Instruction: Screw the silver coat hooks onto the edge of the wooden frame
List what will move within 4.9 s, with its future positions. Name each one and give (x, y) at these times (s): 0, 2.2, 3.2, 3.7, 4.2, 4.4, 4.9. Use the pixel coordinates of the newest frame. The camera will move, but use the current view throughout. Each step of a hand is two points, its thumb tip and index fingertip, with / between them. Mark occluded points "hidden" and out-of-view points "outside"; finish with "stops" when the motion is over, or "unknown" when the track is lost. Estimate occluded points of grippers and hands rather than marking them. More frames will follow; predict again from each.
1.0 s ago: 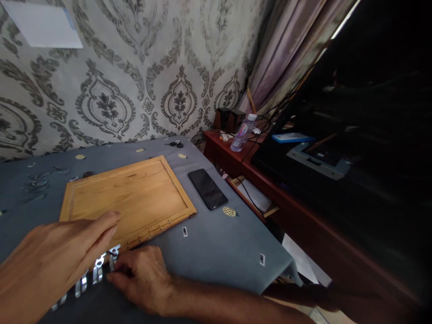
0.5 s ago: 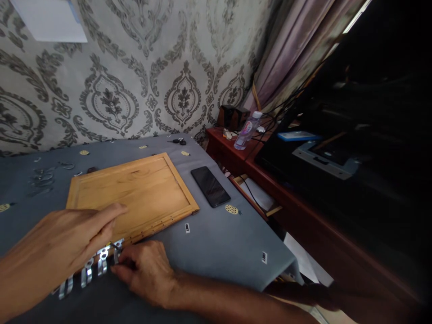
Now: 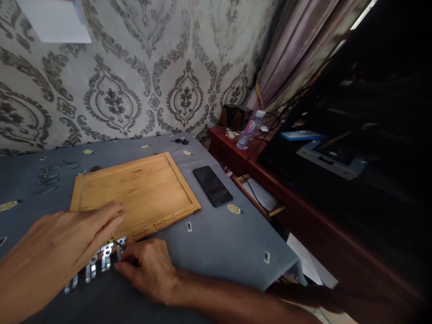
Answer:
left hand: (96, 222)/(117, 214) (100, 228)/(124, 222) unknown

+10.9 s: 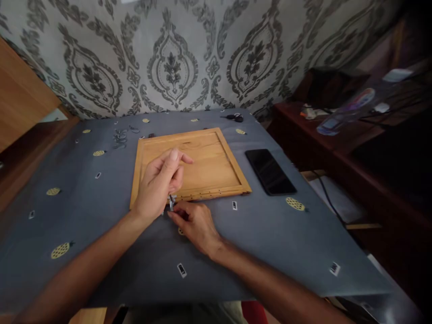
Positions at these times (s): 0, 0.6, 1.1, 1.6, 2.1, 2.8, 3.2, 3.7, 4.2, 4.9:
left hand: (182, 147)/(191, 164) (183, 144)/(189, 163) (188, 151)/(195, 167) (179, 150)/(191, 159) (176, 214)/(166, 183) (174, 210)/(170, 186) (175, 213)/(169, 187) (173, 211)/(169, 189) (172, 208)/(167, 192) (158, 192)/(160, 178)
right hand: (170, 213)/(169, 216) (170, 212)/(171, 217) (169, 212)/(169, 215) (167, 194)/(162, 185) (162, 185)/(155, 168) (156, 184)/(155, 174) (158, 182)/(160, 174) (157, 180)/(162, 174) (157, 180)/(162, 174) (157, 180)/(164, 170)

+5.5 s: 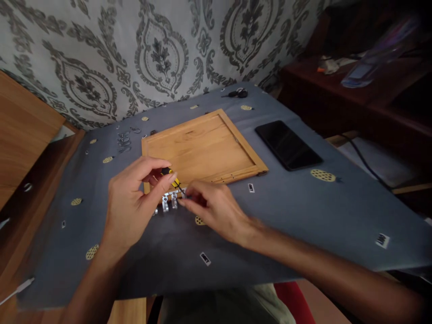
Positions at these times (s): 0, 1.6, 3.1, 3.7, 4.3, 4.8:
left hand: (169, 174)/(171, 170) (165, 176)/(162, 162) unknown
right hand: (179, 199)/(183, 194) (186, 209)/(189, 212) stops

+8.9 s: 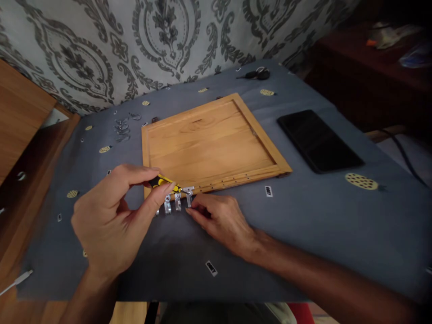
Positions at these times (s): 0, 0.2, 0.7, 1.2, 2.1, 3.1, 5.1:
yellow and black screwdriver: (165, 184) (166, 184) (168, 187) (172, 184) hidden (169, 186) (205, 185)
left hand: (158, 184)/(157, 174) (160, 184)/(157, 174) (170, 186)/(169, 180) (171, 183)/(177, 182) unknown

